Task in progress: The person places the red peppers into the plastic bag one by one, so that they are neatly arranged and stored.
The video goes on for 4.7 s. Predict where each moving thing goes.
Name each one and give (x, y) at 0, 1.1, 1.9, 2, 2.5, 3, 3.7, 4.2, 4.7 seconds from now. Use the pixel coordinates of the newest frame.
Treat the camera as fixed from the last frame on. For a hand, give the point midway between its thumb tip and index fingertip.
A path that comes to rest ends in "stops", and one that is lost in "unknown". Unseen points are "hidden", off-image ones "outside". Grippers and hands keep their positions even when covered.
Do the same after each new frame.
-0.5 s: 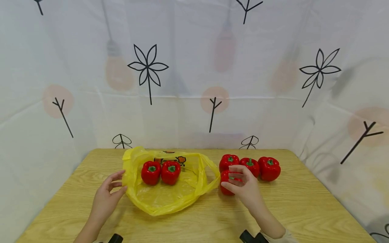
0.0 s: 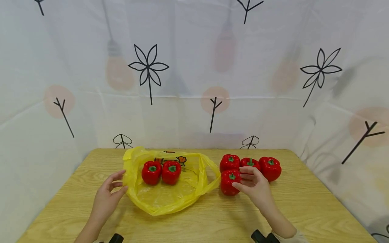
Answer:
red bell pepper: (231, 183) (231, 183) (231, 182) (232, 182) (231, 182) (232, 180) (233, 175) (232, 171) (229, 166)
right hand: (243, 176) (242, 179) (242, 179) (242, 179) (241, 179) (243, 176) (244, 172) (244, 168) (241, 163)

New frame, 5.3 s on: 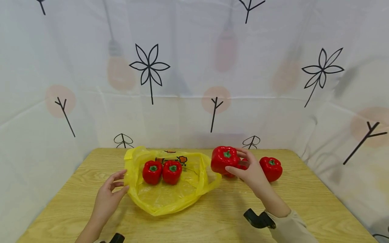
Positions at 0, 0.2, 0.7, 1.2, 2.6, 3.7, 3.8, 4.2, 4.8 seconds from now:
red bell pepper: (225, 161) (222, 159) (214, 158) (207, 158) (192, 167) (191, 170) stops
right hand: (237, 158) (234, 157) (226, 155) (218, 155) (201, 163) (200, 168) (200, 168) (200, 168) (205, 166)

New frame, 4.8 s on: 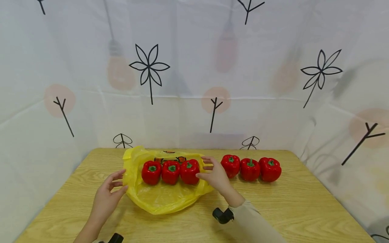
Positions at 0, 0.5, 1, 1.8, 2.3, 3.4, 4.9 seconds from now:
right hand: (204, 166) (212, 165) (219, 167) (231, 169) (244, 172) (268, 172) (283, 167)

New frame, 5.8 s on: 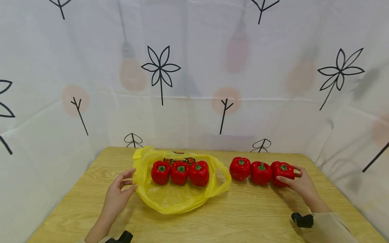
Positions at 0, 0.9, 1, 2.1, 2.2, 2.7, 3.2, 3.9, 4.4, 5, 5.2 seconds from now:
red bell pepper: (283, 173) (287, 170) (288, 170) (280, 167) (278, 167) (268, 165) (259, 165) (246, 166) (236, 166) (222, 166) (217, 167)
right hand: (294, 171) (300, 166) (300, 166) (289, 165) (288, 165) (279, 162) (269, 162) (255, 162) (246, 163) (232, 164) (226, 164)

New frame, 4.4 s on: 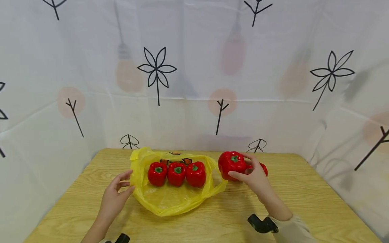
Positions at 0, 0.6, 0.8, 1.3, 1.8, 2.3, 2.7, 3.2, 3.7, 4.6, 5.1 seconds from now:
red bell pepper: (232, 165) (219, 166) (213, 167) (204, 169) (190, 175) (179, 182) (171, 187) (164, 190) (155, 190) stops
right hand: (242, 162) (228, 164) (222, 164) (211, 167) (198, 172) (185, 179) (177, 184) (169, 188) (165, 191) (169, 192) (178, 189)

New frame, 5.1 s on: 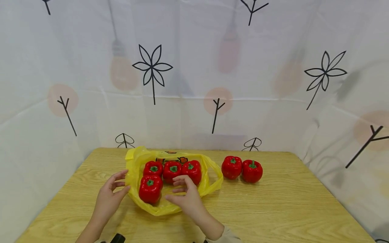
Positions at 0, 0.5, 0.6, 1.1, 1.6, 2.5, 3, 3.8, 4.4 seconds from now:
right hand: (174, 188) (187, 186) (190, 186) (200, 183) (211, 181) (231, 178) (243, 174) (258, 172) (264, 169)

